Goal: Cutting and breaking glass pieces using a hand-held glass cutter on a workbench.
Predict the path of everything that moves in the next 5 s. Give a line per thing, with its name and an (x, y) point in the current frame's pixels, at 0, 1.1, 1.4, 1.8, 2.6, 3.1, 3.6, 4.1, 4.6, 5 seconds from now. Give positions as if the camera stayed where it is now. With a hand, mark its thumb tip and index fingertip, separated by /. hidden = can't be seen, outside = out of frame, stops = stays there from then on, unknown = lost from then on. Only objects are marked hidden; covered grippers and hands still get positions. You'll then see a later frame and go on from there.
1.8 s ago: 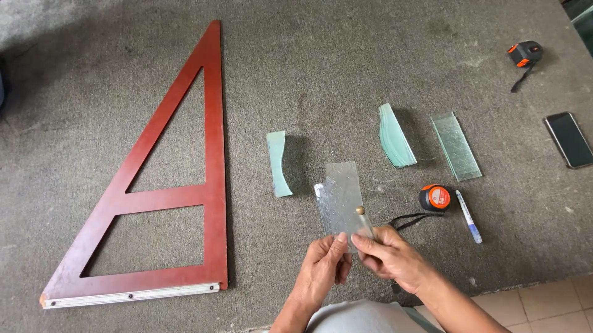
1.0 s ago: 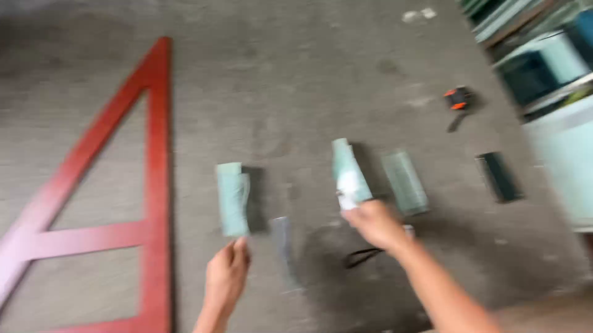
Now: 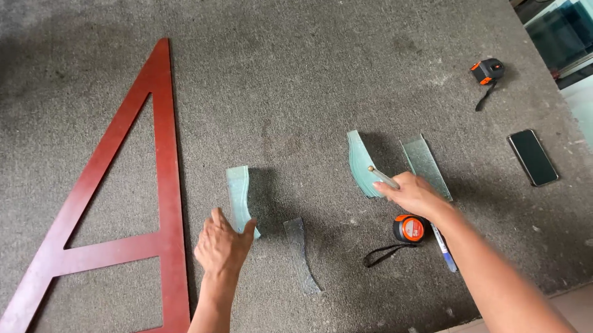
glass cutter with brass end: (386, 179) (434, 163) (439, 178) (455, 174) (321, 262) (341, 261) (343, 261) (344, 261) (351, 254) (357, 243)
textured glass piece cut to a concave shape: (425, 168) (427, 173) (432, 175) (446, 175) (313, 263) (308, 269) (310, 269) (313, 268) (313, 261) (313, 261)
left hand: (254, 220)/(221, 221) (253, 221)/(234, 219) (238, 224)/(225, 222) (220, 222)/(205, 222) (301, 295)/(295, 259) (307, 296)/(302, 259) (309, 298)/(302, 259) (309, 297)/(302, 259) stops
right hand: (376, 186)/(395, 204) (411, 181)/(436, 173) (422, 197)/(446, 186) (441, 190)/(460, 188) (309, 268)/(331, 259) (329, 276)/(332, 278) (329, 276)/(331, 278) (329, 276)/(333, 281) (341, 260)/(340, 277) (331, 239)/(334, 230)

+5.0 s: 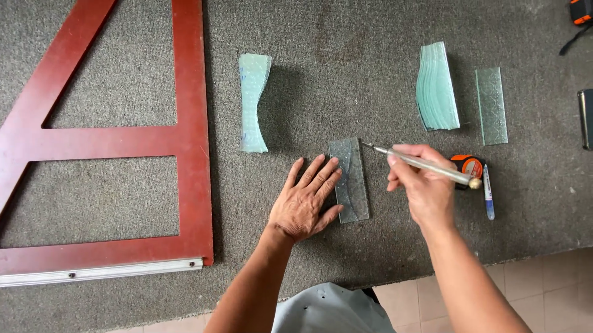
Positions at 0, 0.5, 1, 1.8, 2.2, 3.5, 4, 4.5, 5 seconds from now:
glass cutter with brass end: (422, 164) (390, 162) (388, 160) (386, 164) (381, 174) (376, 203) (382, 210) (392, 222) (402, 241)
left hand: (340, 208)/(340, 169) (338, 205)/(340, 165) (338, 204)/(340, 163) (340, 203)/(341, 162) (340, 204)/(341, 163) (339, 200)/(341, 159) (340, 205)/(339, 158) stops
right hand: (390, 154)/(393, 145) (367, 147)/(371, 152) (368, 144)/(372, 149) (368, 146)/(370, 155) (365, 155)/(366, 165) (359, 181)/(360, 191) (360, 189)/(365, 201) (368, 202)/(377, 215) (376, 220)/(385, 231)

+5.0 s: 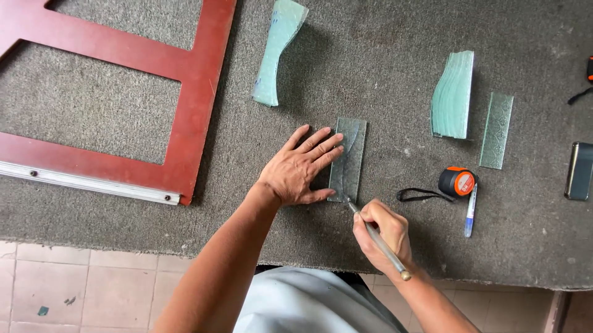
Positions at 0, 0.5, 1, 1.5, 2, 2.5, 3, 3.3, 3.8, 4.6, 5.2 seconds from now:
glass cutter with brass end: (379, 240) (391, 192) (365, 180) (400, 197) (427, 207) (426, 202) (398, 188) (388, 179) (377, 157) (471, 110) (495, 146)
textured glass piece cut to a concave shape: (347, 160) (347, 160) (351, 156) (407, 162) (440, 165) (435, 166) (317, 78) (285, 34) (270, 27) hidden hidden
convex glass offcut: hidden hidden hidden hidden hidden hidden (392, 156) (381, 151) (378, 144) (465, 98) hidden
textured glass piece cut to a concave shape: (496, 130) (496, 130) (496, 130) (496, 130) (496, 130) (496, 130) (496, 130) (496, 130) (496, 130) (496, 130) (483, 133)
left hand: (329, 194)/(340, 147) (333, 181)/(322, 144) (330, 193)/(318, 194) (368, 199)/(362, 218) (390, 200)/(377, 229) (390, 198)/(386, 232) (302, 128)/(306, 154) (264, 70)/(261, 104) (282, 64)/(235, 24) (282, 49)/(276, 2) (276, 48)/(276, 13)
right hand: (359, 214)/(365, 227) (377, 197)/(372, 196) (344, 194)/(345, 195) (385, 203)/(375, 215) (408, 209)/(390, 234) (399, 208)/(392, 231) (383, 193)/(385, 212) (376, 184)/(394, 197) (365, 171)/(382, 165) (453, 122)/(473, 116) (467, 154)/(490, 159)

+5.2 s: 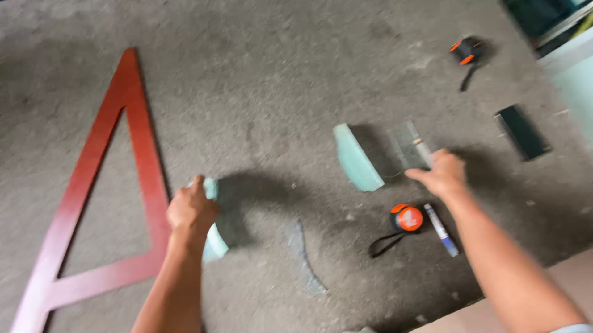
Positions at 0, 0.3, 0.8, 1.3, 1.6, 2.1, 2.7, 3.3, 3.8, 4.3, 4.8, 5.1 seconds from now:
glass cutter with brass end: (425, 155) (433, 152) (331, 261) (309, 261) (312, 255) (311, 260) (315, 266) (313, 271) (330, 265) (332, 264) (334, 266) (335, 269)
textured glass piece cut to a concave shape: (410, 150) (418, 151) (315, 250) (300, 248) (298, 245) (296, 249) (300, 252) (300, 257) (294, 256) (295, 256) (299, 256) (301, 258)
left hand: (211, 205)/(202, 184) (206, 213)/(167, 196) (206, 217)/(187, 218) (212, 212)/(187, 214) (209, 223)/(183, 233) (189, 228)/(182, 230) (202, 195)/(169, 167) (220, 215)/(214, 206) (292, 282)/(283, 247) (296, 285)/(284, 248) stops
right hand: (407, 175)/(433, 165) (415, 172)/(436, 174) (317, 277)/(334, 265) (297, 274)/(319, 255) (300, 269)/(323, 253) (297, 275)/(321, 256) (302, 281)/(323, 260) (297, 284)/(322, 266) (317, 279)/(322, 276) (318, 281)/(323, 278) (320, 282)/(325, 279) (321, 275)/(331, 282)

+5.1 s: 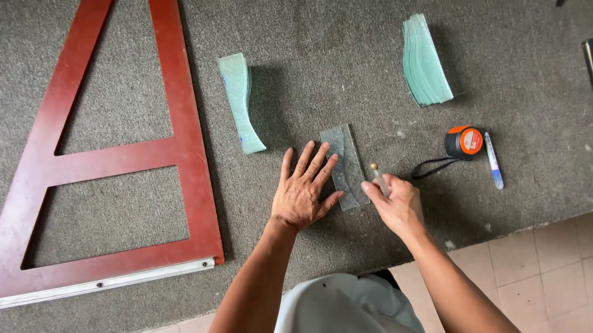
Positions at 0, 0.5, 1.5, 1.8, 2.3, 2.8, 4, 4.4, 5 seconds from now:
glass cutter with brass end: (382, 183) (413, 146) (379, 141) (381, 140) (381, 143) (385, 147) (376, 174) (377, 182) (385, 194)
textured glass piece cut to a concave shape: (345, 167) (333, 152) stops
left hand: (340, 194)/(336, 155) (344, 190)/(338, 150) (340, 186)/(337, 148) (340, 186)/(338, 149) (341, 186)/(336, 144) (342, 185)/(337, 143) (343, 184)/(337, 143) (342, 181)/(336, 139) (339, 178)/(333, 135)
right hand: (366, 187)/(373, 196) (382, 141)/(385, 132) (358, 127)/(362, 134) (357, 127)/(363, 133) (360, 130)/(364, 134) (362, 133)/(368, 139) (361, 156)/(360, 166) (359, 164)/(360, 174) (360, 175)/(365, 186)

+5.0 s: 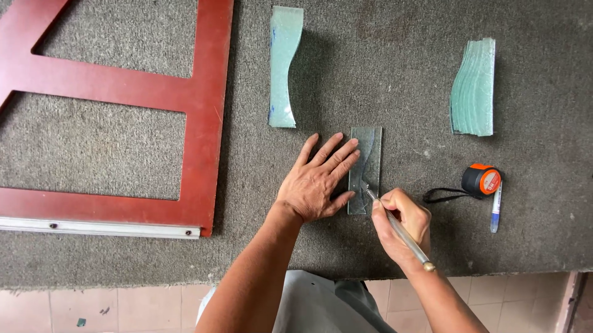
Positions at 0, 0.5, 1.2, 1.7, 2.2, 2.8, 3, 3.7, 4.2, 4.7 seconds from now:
glass cutter with brass end: (400, 230) (404, 242) (431, 253) (374, 163) (434, 188) (450, 207) (444, 201) (502, 99) (514, 93) (489, 71)
textured glass piece cut to a concave shape: (365, 171) (365, 171) (365, 171) (363, 147) (405, 154) (433, 168) (420, 167) (288, 139) (285, 131) (304, 152)
convex glass offcut: hidden hidden hidden hidden hidden hidden hidden (499, 59) (484, 61) (484, 61)
left hand: (349, 195)/(357, 149) (349, 192)/(359, 146) (349, 188)/(355, 141) (344, 207)/(341, 194) (394, 208)/(387, 225) (415, 216)/(412, 245) (403, 212)/(406, 239) (287, 180)/(286, 197) (298, 157)/(262, 146) (307, 167)/(290, 163)
right hand: (378, 203)/(382, 215) (383, 214)/(389, 229) (408, 237)/(408, 239) (359, 182)/(377, 176) (404, 203)/(409, 208) (426, 217)/(419, 243) (419, 213)/(414, 237) (485, 106)/(482, 126) (480, 108)/(503, 117) (472, 93)/(485, 96)

